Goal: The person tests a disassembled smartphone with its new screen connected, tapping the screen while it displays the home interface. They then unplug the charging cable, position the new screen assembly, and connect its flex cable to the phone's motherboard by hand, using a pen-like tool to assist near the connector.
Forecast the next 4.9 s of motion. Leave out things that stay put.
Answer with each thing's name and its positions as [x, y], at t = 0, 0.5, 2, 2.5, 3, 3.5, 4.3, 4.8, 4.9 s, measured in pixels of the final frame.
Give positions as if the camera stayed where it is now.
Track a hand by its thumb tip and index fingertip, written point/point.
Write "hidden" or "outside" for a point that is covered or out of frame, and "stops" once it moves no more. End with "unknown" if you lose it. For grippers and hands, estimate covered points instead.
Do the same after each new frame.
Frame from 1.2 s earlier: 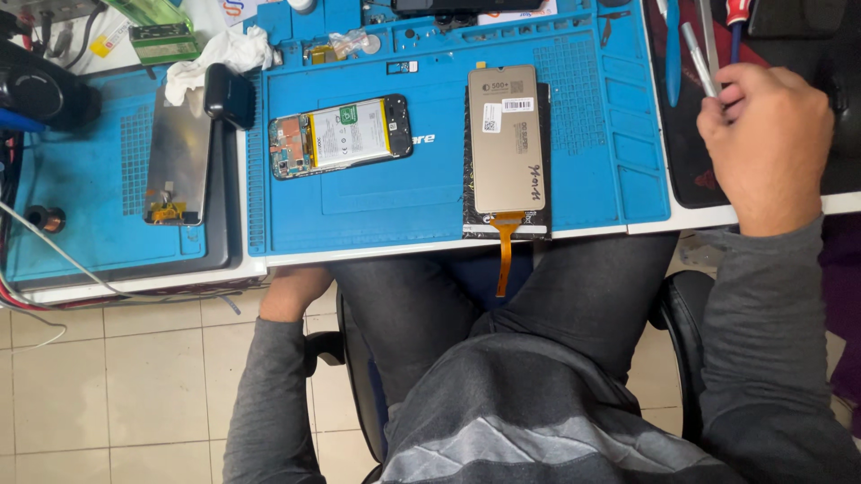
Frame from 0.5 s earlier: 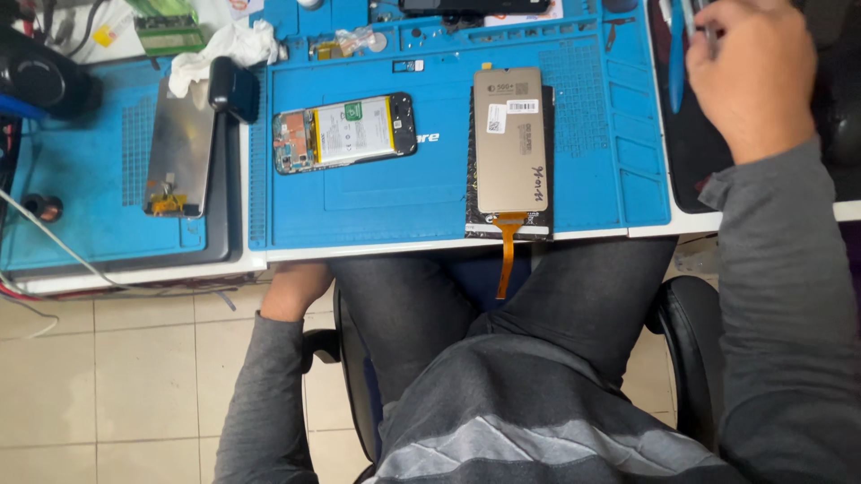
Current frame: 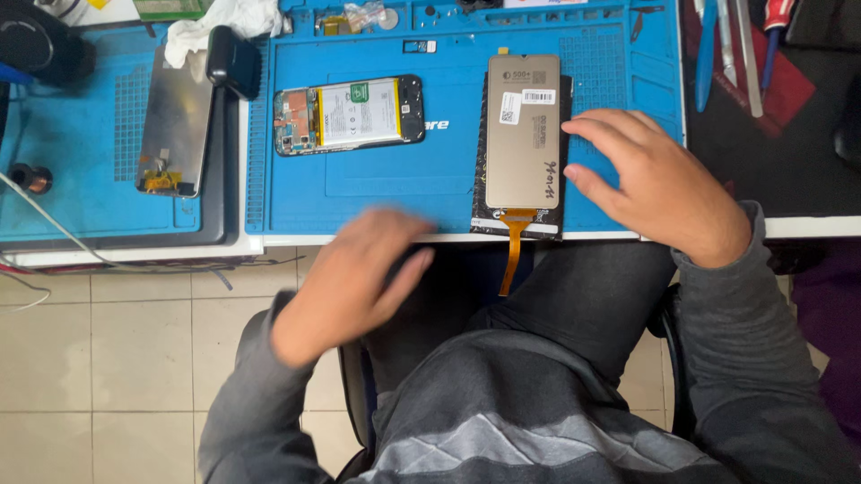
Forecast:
orange flex cable of the new screen: [515, 251] [515, 251] [515, 251] [509, 264] [527, 197] [520, 156] [519, 173] [519, 179] [517, 181]
left hand: [426, 270]/[429, 233] [477, 246]/[481, 194] [476, 245]/[480, 191] [477, 246]/[476, 190] [503, 245]/[479, 196] [511, 225]/[478, 192] stops
right hand: [572, 167]/[570, 122] [569, 182]/[561, 132] [565, 207]/[553, 171] [519, 273]/[481, 234] [515, 213]/[507, 202] [515, 209]/[510, 196] [517, 202]/[524, 178] stops

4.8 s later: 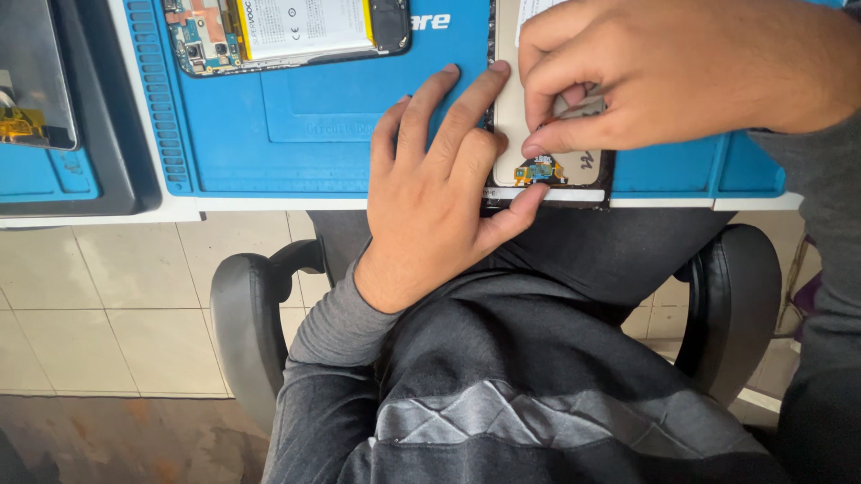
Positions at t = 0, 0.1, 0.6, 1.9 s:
orange flex cable of the new screen: [552, 124] [548, 126] [572, 150] [576, 146]

